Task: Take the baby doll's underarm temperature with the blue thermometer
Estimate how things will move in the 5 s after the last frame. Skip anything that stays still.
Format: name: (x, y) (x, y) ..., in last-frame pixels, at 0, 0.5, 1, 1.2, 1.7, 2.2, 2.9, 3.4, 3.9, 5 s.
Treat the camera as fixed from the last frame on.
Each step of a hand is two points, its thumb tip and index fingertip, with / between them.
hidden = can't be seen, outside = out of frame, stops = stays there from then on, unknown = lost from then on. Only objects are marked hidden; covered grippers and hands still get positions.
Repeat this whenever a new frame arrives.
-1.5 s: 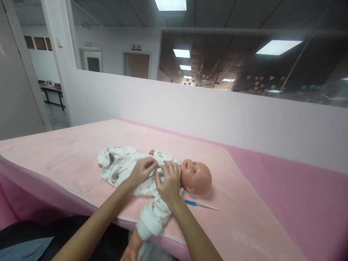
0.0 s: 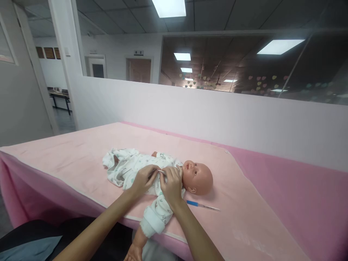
left hand: (156, 171)/(160, 170) (157, 170)/(161, 169) (158, 172)/(164, 167) (158, 171)/(164, 168) (157, 171)/(159, 171) (144, 173)/(146, 172) (146, 171)/(149, 167) (148, 172)/(151, 170) (145, 170)/(150, 166) (148, 170)/(149, 167)

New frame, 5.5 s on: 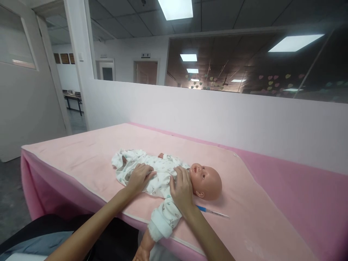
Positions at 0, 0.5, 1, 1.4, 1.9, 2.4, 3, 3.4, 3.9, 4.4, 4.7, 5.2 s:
blue-tipped thermometer: (212, 212) (212, 212) (240, 191) (188, 154) (180, 158) hidden hidden hidden hidden hidden hidden hidden
white patterned baby onesie: (154, 181) (158, 177) (155, 171) (155, 171) (156, 171) (156, 179) stops
left hand: (154, 172)/(152, 173) (162, 157)/(163, 159) (184, 163)/(184, 168) (177, 149)/(179, 155) (176, 151)/(176, 152) (176, 150)/(177, 154) (176, 157)/(172, 162) stops
right hand: (173, 176)/(172, 169) (223, 217)/(222, 208) (257, 192)/(256, 193) (196, 151)/(195, 156) (189, 165)/(184, 164) (181, 159)/(180, 160) (201, 164)/(197, 164) (215, 167)/(205, 169) (227, 168)/(226, 162) (215, 168)/(208, 168) (220, 167)/(215, 163) (215, 168)/(208, 167)

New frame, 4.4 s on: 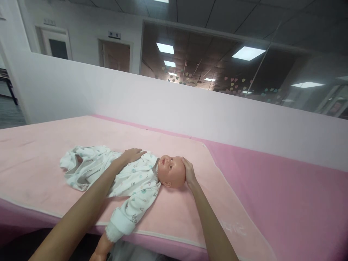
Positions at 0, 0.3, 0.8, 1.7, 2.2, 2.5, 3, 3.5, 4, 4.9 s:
right hand: (181, 157)/(176, 158) (186, 156)/(183, 153) (182, 157)/(176, 157) (182, 156)/(176, 158) (186, 155)/(178, 156) (187, 155)/(179, 156) (186, 154)/(178, 157) (185, 155)/(177, 157) (185, 155)/(178, 157) (183, 156)/(177, 159)

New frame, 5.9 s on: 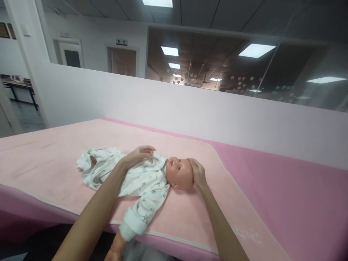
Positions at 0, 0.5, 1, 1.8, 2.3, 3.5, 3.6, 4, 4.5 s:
blue-tipped thermometer: hidden hidden (166, 153) (156, 146) (156, 148) (185, 200) (182, 197) stops
left hand: (153, 156)/(157, 150) (153, 148)/(156, 152) (154, 150)/(157, 155) (144, 144)/(145, 148) (142, 146)/(144, 143) (162, 168)/(163, 167) (161, 166)/(162, 165) (157, 156)/(158, 156) (157, 165)/(161, 165)
right hand: (191, 159)/(187, 160) (156, 159)/(156, 161) (174, 149)/(174, 155) (169, 147)/(167, 148) (170, 152)/(168, 149) (200, 210)/(196, 210) (195, 201)/(190, 199) (155, 170)/(152, 166) (158, 167)/(158, 164)

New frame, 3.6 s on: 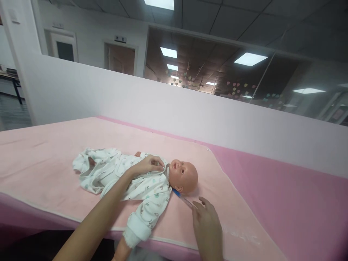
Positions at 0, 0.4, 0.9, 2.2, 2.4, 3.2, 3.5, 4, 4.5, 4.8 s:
left hand: (164, 169)/(164, 168) (159, 159)/(160, 159) (161, 167)/(164, 168) (157, 170)/(163, 165) (157, 170)/(163, 165) (159, 169)/(162, 168) (159, 169)/(161, 169) (161, 169)/(162, 171) (160, 168)/(162, 169) (158, 168)/(162, 169)
right hand: (198, 205)/(192, 202) (158, 173)/(154, 168) (162, 170)/(161, 167) (161, 171)/(159, 165) (162, 171)/(158, 165) (163, 170)/(162, 166) (164, 171)/(162, 166) (162, 171)/(162, 168) stops

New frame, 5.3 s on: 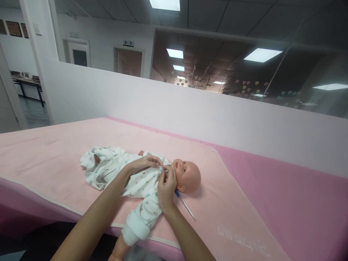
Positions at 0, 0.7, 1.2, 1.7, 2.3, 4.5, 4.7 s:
right hand: (165, 170)/(161, 168) (163, 171)/(160, 167) (162, 172)/(160, 167) (162, 171)/(162, 167) (162, 170)/(162, 167) (149, 172)/(147, 168) (149, 172)/(147, 171)

